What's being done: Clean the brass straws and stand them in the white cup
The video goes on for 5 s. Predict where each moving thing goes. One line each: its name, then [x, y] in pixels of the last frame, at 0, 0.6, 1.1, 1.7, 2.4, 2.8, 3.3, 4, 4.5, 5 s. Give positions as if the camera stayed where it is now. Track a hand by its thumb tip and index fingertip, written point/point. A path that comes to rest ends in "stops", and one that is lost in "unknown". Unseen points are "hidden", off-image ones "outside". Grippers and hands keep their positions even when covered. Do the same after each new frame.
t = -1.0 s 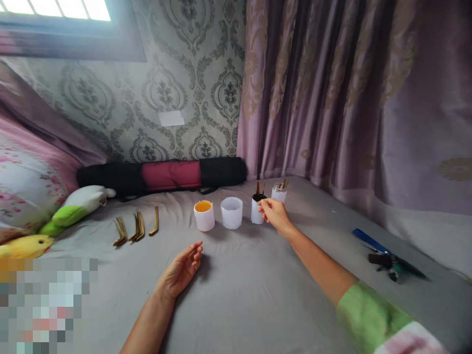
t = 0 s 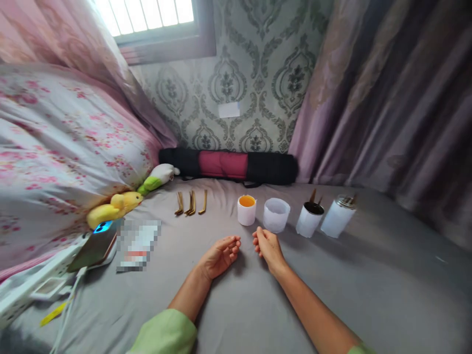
left hand: [236, 239]/[239, 239] [237, 237]/[239, 236] [234, 227]/[234, 227] [221, 216]/[220, 216] [204, 209]/[205, 209] stops

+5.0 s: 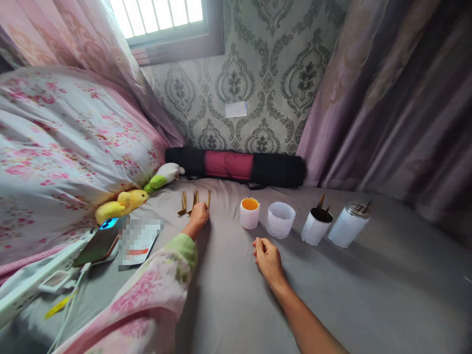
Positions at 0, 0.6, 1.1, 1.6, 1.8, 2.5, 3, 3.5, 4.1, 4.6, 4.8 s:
brass straw: hidden hidden [205, 203] [212, 204] [215, 204] [219, 210] [224, 215] [227, 218] [228, 211] [245, 208] [254, 212]

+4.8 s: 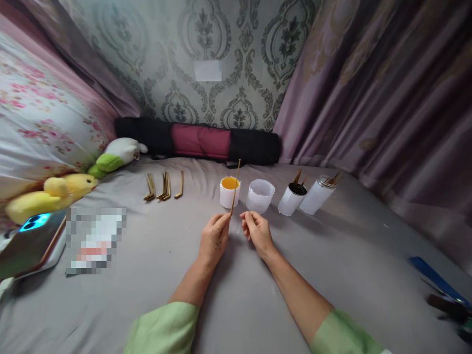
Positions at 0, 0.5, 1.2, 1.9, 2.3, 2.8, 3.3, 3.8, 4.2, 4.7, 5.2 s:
brass straw: [235, 191] [248, 202] [252, 205] [253, 208] [255, 208] [253, 211] [254, 210] [257, 210] [258, 212] [260, 214] [261, 215]
left hand: [231, 223]/[235, 215] [228, 226]/[236, 218] [230, 227]/[238, 222] [231, 227]/[237, 225] [232, 228]/[237, 225] [237, 231]/[239, 223] [239, 229]/[240, 223] [242, 232]/[244, 227] [245, 235]/[247, 231] stops
right hand: [247, 212]/[241, 217] [251, 210]/[242, 212] [252, 209]/[246, 210] [251, 210]/[247, 211] [253, 210]/[248, 212] [257, 208]/[252, 210] [256, 209]/[251, 211] [256, 209]/[251, 212] [258, 210]/[253, 213] [271, 203]/[264, 207] [283, 192]/[276, 196]

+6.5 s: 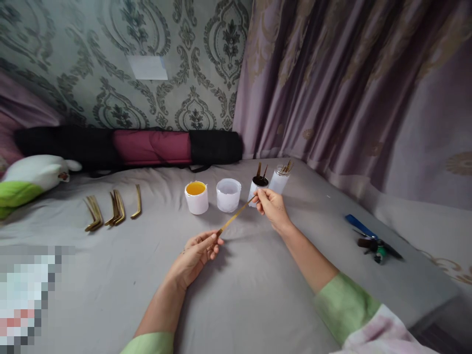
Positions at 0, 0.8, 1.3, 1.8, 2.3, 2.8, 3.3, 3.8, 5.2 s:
brass straw: [237, 213] [262, 194] [275, 179] [287, 163] [282, 164] [276, 168] [267, 172] [265, 174] [263, 174]
left hand: [218, 237]/[220, 233] [208, 233]/[210, 228] [206, 232]/[209, 228] stops
right hand: [258, 189]/[255, 195] [286, 173]/[282, 179] [303, 155]/[298, 163] [318, 139]/[311, 147] [307, 141]/[300, 146] [291, 146]/[286, 152] [276, 152]/[272, 158] [271, 159]/[266, 164] [266, 164]/[263, 167]

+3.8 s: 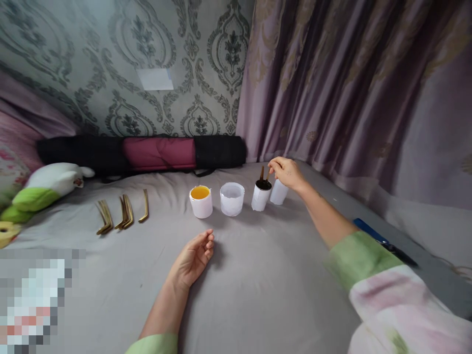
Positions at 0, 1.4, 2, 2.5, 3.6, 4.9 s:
right hand: [273, 163]/[269, 168] [268, 168]/[265, 171] [268, 170]/[264, 173] [269, 170]/[264, 172] [275, 157]/[270, 161] [253, 181]/[251, 185]

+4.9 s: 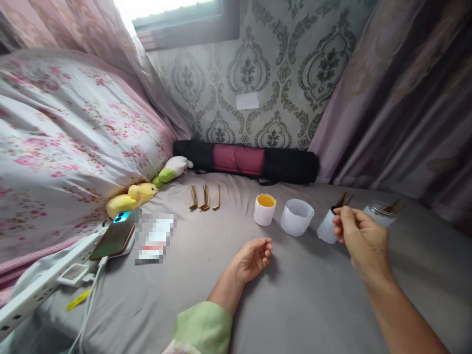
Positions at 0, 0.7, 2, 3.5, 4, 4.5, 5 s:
left hand: [268, 241]/[270, 241] [268, 240]/[271, 240] [237, 215]/[236, 215] [218, 207]/[219, 205] stops
right hand: [342, 208]/[334, 212] [282, 234]/[279, 242] [282, 238]/[278, 248] stops

